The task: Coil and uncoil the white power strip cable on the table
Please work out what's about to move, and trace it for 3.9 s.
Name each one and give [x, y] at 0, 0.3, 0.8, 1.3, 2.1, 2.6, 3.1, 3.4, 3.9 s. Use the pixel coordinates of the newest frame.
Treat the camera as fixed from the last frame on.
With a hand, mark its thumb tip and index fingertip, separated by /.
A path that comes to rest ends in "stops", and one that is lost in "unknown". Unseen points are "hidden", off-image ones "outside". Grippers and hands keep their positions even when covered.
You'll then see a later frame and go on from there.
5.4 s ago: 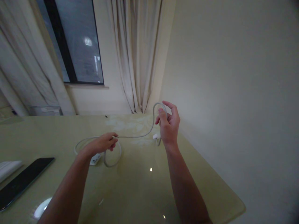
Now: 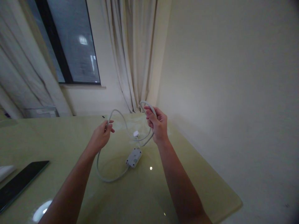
white power strip with cable: [129, 144] [130, 146] [135, 145] [132, 148] [132, 149] [135, 152] [133, 135] [129, 127] [128, 135]
left hand: [111, 124]/[113, 124] [112, 134]/[110, 133] [142, 138]/[140, 144] [108, 111]/[110, 117] [127, 144]/[125, 143] [110, 159]/[107, 167] [105, 108]/[109, 104] [129, 111]/[130, 109] [122, 115]/[125, 120]
right hand: [146, 110]/[144, 108] [154, 107]/[151, 103] [174, 102]/[176, 105] [153, 106]/[153, 107] [158, 110]/[155, 115] [191, 89]/[185, 90] [154, 98]/[149, 101] [130, 114]/[127, 117] [124, 123]/[122, 130]

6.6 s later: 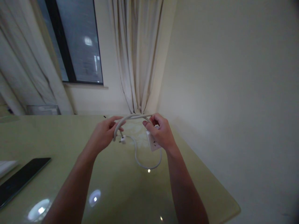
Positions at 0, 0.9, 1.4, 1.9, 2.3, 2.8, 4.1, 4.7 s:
white power strip with cable: [138, 137] [143, 133] [140, 141] [133, 132] [130, 132] [135, 135] [124, 135] [130, 131]
right hand: [144, 122]/[151, 126] [198, 130]/[203, 135] [184, 107]/[184, 112] [147, 101]/[148, 109] [143, 118]/[141, 119] [146, 116]/[144, 109] [133, 129]/[129, 120] [138, 119]/[134, 114]

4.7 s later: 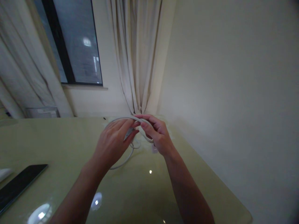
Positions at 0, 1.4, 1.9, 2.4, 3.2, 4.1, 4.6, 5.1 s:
white power strip with cable: [131, 136] [127, 137] [125, 130] [128, 130] [133, 129] [128, 138] [130, 141] [125, 137]
left hand: [136, 130]/[137, 125] [94, 137]/[92, 143] [96, 129]/[95, 133] [128, 125]/[125, 130] [117, 120]/[117, 124] [114, 116]/[116, 120] [107, 113]/[110, 117] [101, 112]/[106, 114]
right hand: [140, 122]/[135, 117] [184, 116]/[187, 119] unknown

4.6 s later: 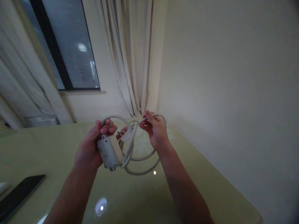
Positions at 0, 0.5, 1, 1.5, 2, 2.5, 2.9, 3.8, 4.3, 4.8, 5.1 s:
white power strip with cable: [126, 146] [122, 142] [120, 143] [120, 142] [116, 139] [121, 143] [128, 144] [123, 155] [120, 154] [126, 137] [117, 130]
left hand: [101, 118]/[104, 122] [94, 117]/[99, 120] [89, 117]/[92, 118] [85, 117]/[91, 118] [88, 116]/[97, 119] [111, 119]/[116, 124] [123, 126]/[122, 128] [124, 129]/[124, 136] [120, 126]/[120, 133] [117, 126]/[115, 131] [95, 119]/[96, 124]
right hand: [145, 109]/[145, 116] [145, 114]/[146, 116] [146, 112]/[145, 114] [143, 116]/[142, 115] [135, 120]/[138, 122] [132, 123]/[133, 125] [132, 121]/[132, 122] [131, 124]/[123, 127] [125, 145]/[117, 142] [185, 108]/[177, 110] [174, 107]/[172, 109]

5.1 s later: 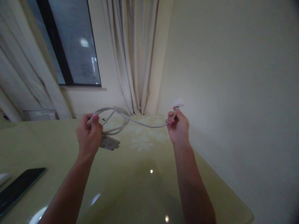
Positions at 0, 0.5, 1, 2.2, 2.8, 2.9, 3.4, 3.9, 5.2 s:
white power strip with cable: [120, 126] [119, 134] [128, 145] [130, 148] [133, 137] [131, 139] [126, 145] [120, 145] [114, 148]
left hand: [98, 115]/[99, 120] [105, 115]/[107, 122] [120, 120]/[118, 139] [124, 122]/[127, 125] [115, 127]/[119, 127] [118, 131]/[121, 131] [116, 142]/[119, 140] [115, 155]/[115, 146] [120, 160]/[119, 154]
right hand: [176, 107]/[173, 109] [128, 126]/[129, 130] [128, 128]/[127, 127] [132, 129]/[132, 128] [154, 119]/[157, 120] [155, 121]/[158, 123] [161, 130]/[161, 132] [136, 142]/[136, 140] [144, 151]/[142, 150]

